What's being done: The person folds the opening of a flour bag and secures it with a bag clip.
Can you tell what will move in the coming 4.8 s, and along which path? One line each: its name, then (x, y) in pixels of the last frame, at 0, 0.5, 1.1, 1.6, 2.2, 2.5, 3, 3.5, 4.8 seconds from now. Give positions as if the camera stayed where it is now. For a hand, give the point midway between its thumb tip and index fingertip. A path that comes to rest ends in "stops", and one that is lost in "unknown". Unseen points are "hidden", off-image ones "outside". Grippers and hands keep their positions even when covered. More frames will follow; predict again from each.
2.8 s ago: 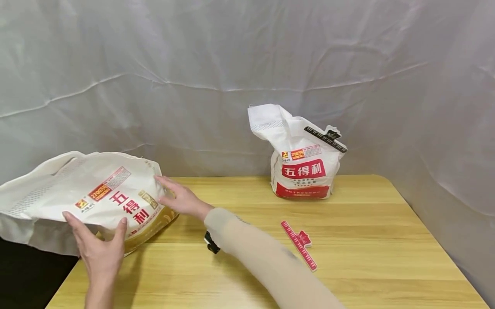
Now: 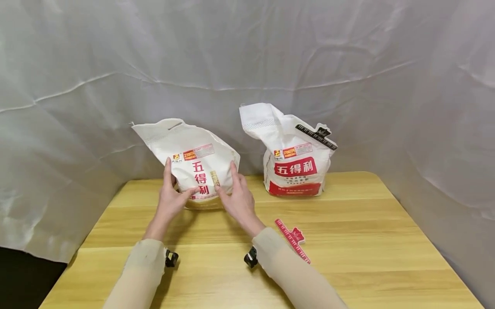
left hand: (184, 173) (190, 172) (181, 165) (186, 138) (200, 124) (201, 128) (199, 129) (201, 137) (204, 133)
right hand: (226, 173) (232, 175) (241, 166) (237, 152) (234, 146) stops

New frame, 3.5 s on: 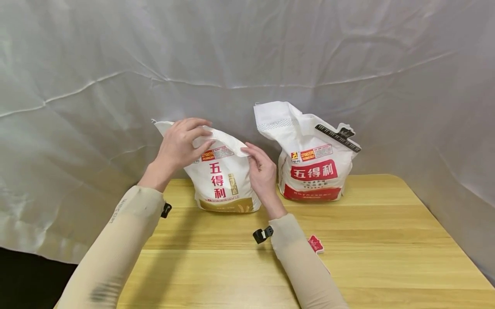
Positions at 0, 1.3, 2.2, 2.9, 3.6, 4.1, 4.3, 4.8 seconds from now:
right hand: (248, 152) (248, 151) (251, 149) (248, 150) (259, 142) (273, 154) (278, 162) (292, 185)

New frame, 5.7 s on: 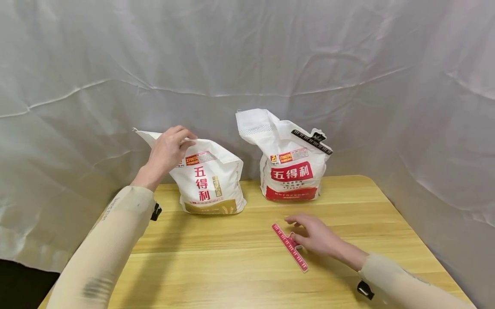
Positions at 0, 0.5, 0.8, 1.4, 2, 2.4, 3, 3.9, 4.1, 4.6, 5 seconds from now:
red bag clip: (291, 246) (291, 246) (291, 246) (294, 248) (297, 247) (293, 243) (283, 230) (269, 193) (266, 183) (251, 166) (244, 157)
right hand: (290, 228) (295, 238) (295, 238) (296, 240) (297, 238) (294, 234) (289, 224) (280, 190) (276, 182) (261, 164) (253, 155)

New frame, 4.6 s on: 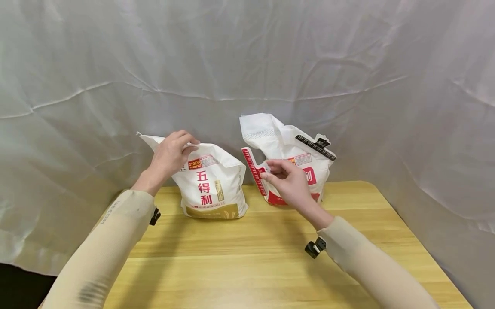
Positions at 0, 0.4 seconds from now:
red bag clip: (255, 171) (248, 162)
right hand: (265, 169) (257, 159)

